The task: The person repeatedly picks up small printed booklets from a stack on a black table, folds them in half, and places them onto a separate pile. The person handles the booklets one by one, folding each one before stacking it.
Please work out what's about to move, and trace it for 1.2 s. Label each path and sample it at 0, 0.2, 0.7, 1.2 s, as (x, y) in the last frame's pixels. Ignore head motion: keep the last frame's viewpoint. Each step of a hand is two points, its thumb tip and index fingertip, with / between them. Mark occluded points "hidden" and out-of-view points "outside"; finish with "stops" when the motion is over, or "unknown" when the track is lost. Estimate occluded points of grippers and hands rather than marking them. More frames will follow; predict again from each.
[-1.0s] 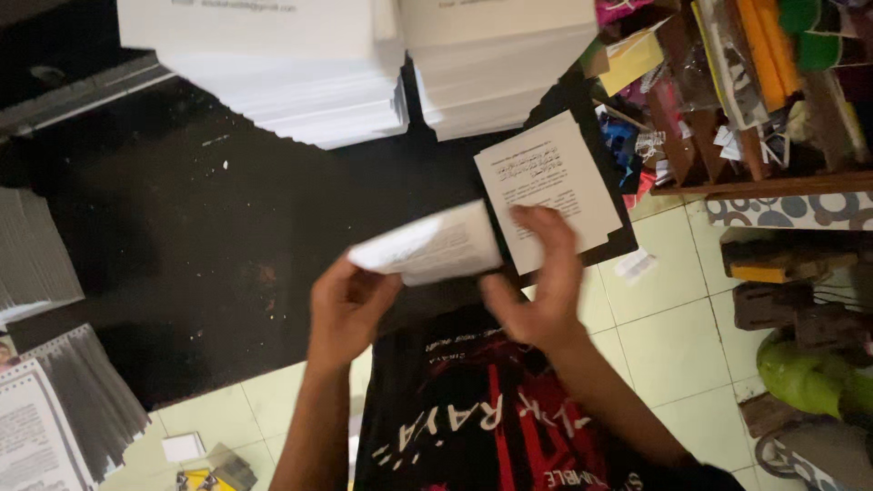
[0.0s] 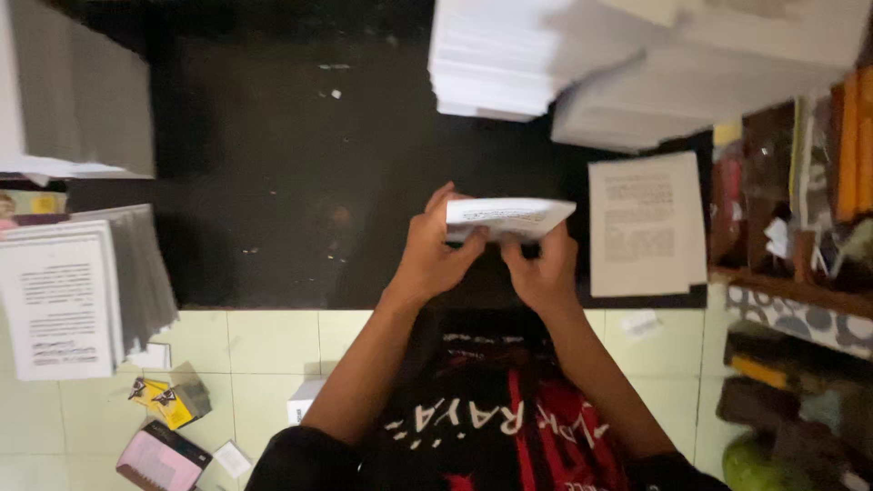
small white printed booklet: (505, 218) (428, 190) (227, 94) (189, 32)
left hand: (484, 234)/(477, 221) (421, 226)/(416, 202) (235, 236)/(203, 224) (240, 255)/(214, 233)
right hand: (509, 238)/(527, 216) (462, 251)/(491, 204) (266, 143)/(288, 101) (213, 65)/(233, 30)

